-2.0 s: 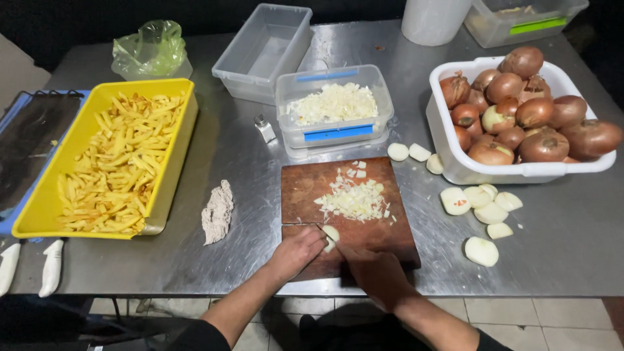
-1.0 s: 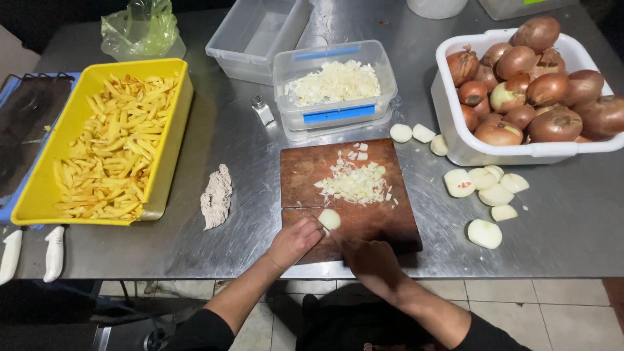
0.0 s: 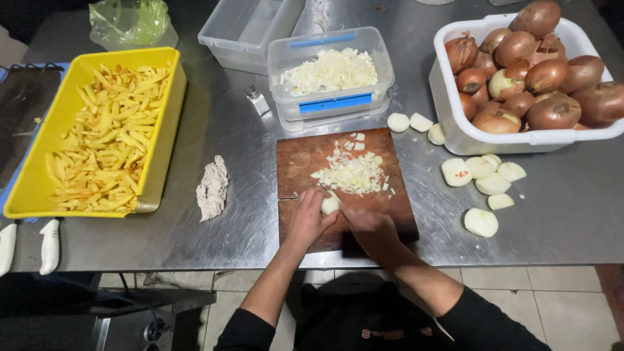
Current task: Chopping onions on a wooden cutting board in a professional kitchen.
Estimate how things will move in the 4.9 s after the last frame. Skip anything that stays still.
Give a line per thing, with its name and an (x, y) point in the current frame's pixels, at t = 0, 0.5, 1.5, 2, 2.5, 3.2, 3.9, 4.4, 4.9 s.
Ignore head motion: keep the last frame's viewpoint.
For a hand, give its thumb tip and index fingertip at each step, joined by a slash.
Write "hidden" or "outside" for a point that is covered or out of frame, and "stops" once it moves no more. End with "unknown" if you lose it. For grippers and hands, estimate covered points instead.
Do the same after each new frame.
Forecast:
black-handled kitchen knife: (343, 207) (342, 205) (342, 210) (343, 211) (341, 211) (333, 213) (343, 224) (367, 245) hidden
peeled onion half: (398, 122) (398, 122) (398, 122) (398, 122) (398, 122) (398, 122) (398, 122) (425, 126) (390, 130)
left hand: (337, 213)/(328, 196) (337, 215)/(329, 199) (335, 215)/(327, 201) (333, 214)/(324, 202) (332, 215)/(324, 206) (327, 217)/(322, 208) (323, 216)/(317, 208) (417, 140)/(421, 123) (395, 141)/(385, 117)
right hand: (355, 223)/(346, 207) (355, 225)/(344, 206) (354, 225)/(342, 206) (352, 220)/(342, 202) (354, 222)/(343, 206) (346, 228)/(332, 208) (354, 238)/(344, 221) (371, 250)/(368, 242) (361, 201)/(363, 199)

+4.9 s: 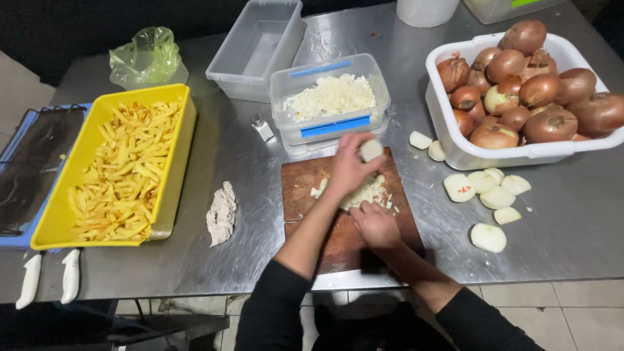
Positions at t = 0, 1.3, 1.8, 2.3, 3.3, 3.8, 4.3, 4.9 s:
black-handled kitchen knife: hidden (346, 239) (341, 237) (340, 245) (335, 244) (359, 252) (355, 234) (344, 223)
peeled onion half: (371, 150) (327, 236) (324, 232) (324, 234) (323, 230) (321, 237) (334, 226) (329, 226)
left hand: (382, 159)/(371, 136) (324, 244)/(327, 230) (323, 244)/(324, 233) (321, 243)/(321, 236) (318, 243)/(320, 237) (321, 237)/(325, 222) (345, 245)/(333, 211) (339, 233)/(331, 221)
right hand: (354, 218)/(356, 216) (358, 259)/(341, 230) (344, 248)/(332, 227) (362, 258)/(347, 244) (350, 261)/(338, 243) (377, 267)/(365, 256) (365, 246)/(357, 226) (355, 233)/(346, 215)

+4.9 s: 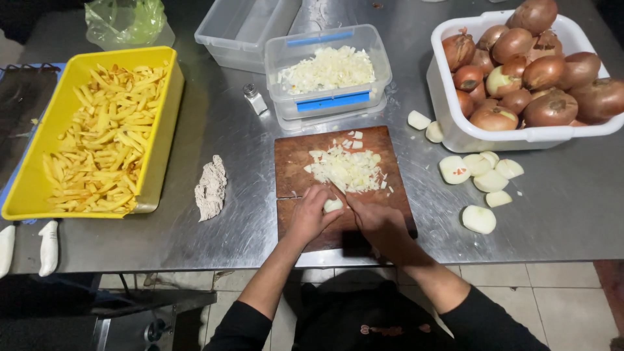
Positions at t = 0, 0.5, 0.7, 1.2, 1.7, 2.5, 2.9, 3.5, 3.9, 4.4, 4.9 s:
black-handled kitchen knife: (347, 203) (346, 204) (338, 210) (335, 206) (336, 209) (342, 213) (344, 222) (351, 205) (356, 193) (338, 219) (335, 231)
peeled onion wedge: (418, 120) (418, 120) (418, 120) (418, 120) (418, 120) (418, 120) (418, 120) (423, 135) (330, 212) (326, 213) (321, 220)
left hand: (340, 212)/(333, 200) (339, 215)/(332, 204) (333, 215)/(328, 205) (331, 214)/(325, 205) (330, 216)/(323, 206) (325, 214)/(319, 210) (327, 215)/(323, 211) (415, 137)/(422, 129) (336, 217)/(326, 205) (316, 219)/(325, 210) (317, 231)/(318, 223)
right hand: (358, 213)/(349, 195) (359, 216)/(351, 198) (351, 220)/(338, 199) (348, 222)/(340, 205) (347, 221)/(338, 209) (362, 231)/(348, 210) (363, 244)/(353, 228) (358, 231)/(359, 224) (363, 209)/(369, 204) (351, 230)/(341, 212) (344, 239)/(334, 224)

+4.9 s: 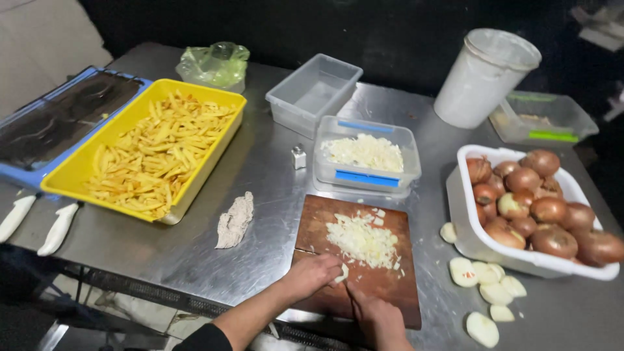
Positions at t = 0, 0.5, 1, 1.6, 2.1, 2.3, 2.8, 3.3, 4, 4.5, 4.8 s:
black-handled kitchen knife: (348, 290) (353, 294) (343, 282) (344, 284) (370, 274) (357, 279) (353, 275) (352, 272) (345, 273) (344, 276) (357, 275)
left hand: (333, 284)/(335, 276) (335, 287)/(334, 278) (331, 280)/(333, 275) (326, 276)/(332, 272) (346, 285)/(351, 256) (347, 281)/(344, 261) (344, 279)/(342, 264) (342, 279)/(340, 264) (339, 277)/(339, 265) (338, 278)/(336, 266) (342, 276)/(341, 261)
right hand: (355, 299)/(348, 282) (361, 307)/(355, 283) (360, 303)/(351, 277) (357, 302)/(348, 277) (377, 293)/(376, 275) (365, 296)/(362, 276) (363, 292)/(358, 273) (364, 290)/(358, 272) (353, 299)/(347, 278) (353, 299)/(346, 281) (362, 287)/(356, 270)

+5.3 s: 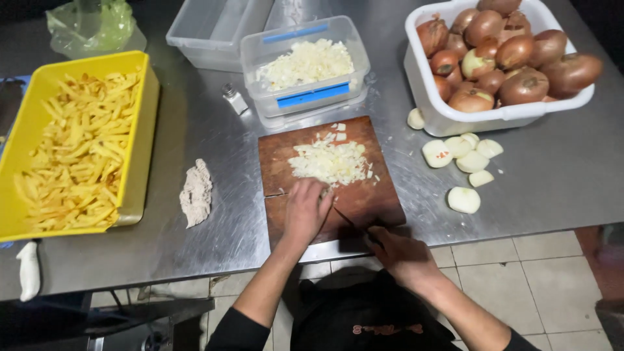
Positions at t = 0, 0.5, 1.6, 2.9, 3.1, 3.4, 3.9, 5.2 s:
black-handled kitchen knife: (356, 226) (364, 249) (323, 211) (313, 220) (313, 223) (322, 215) (374, 201) (319, 212)
small peeled onion piece: (415, 119) (409, 134) (312, 208) (309, 207) (309, 206) (310, 204) (311, 210) (306, 211)
left hand: (331, 193)/(326, 186) (411, 144)/(406, 123) (301, 221)/(308, 209) (296, 224)/(302, 218) (296, 225)/(302, 219) (300, 222)/(300, 218) (331, 191)/(336, 185) (312, 217)/(304, 201)
right hand: (377, 246)/(372, 231) (378, 262)/(378, 250) (342, 225)/(329, 209) (332, 238)/(317, 217) (331, 240)/(317, 221) (337, 237)/(333, 233) (382, 224)/(382, 200) (334, 227)/(324, 208)

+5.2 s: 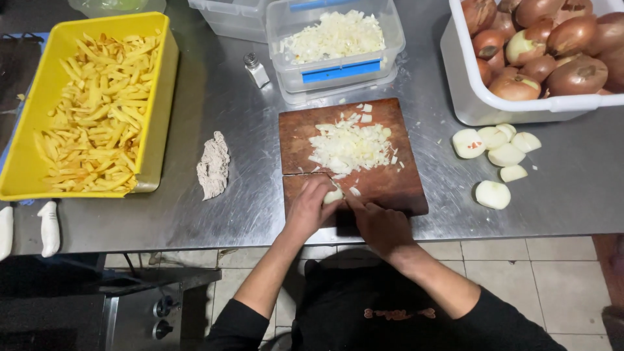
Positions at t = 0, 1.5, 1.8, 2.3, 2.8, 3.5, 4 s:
left hand: (339, 202)/(332, 186) (335, 204)/(328, 191) (334, 202)/(327, 190) (333, 201)/(325, 190) (329, 201)/(322, 191) (328, 201)/(320, 195) (327, 202)/(320, 196)
right hand: (361, 214)/(351, 194) (355, 219)/(344, 191) (368, 227)/(350, 203) (365, 229)/(350, 207) (363, 227)/(347, 205) (354, 215)/(342, 200) (354, 217)/(342, 197)

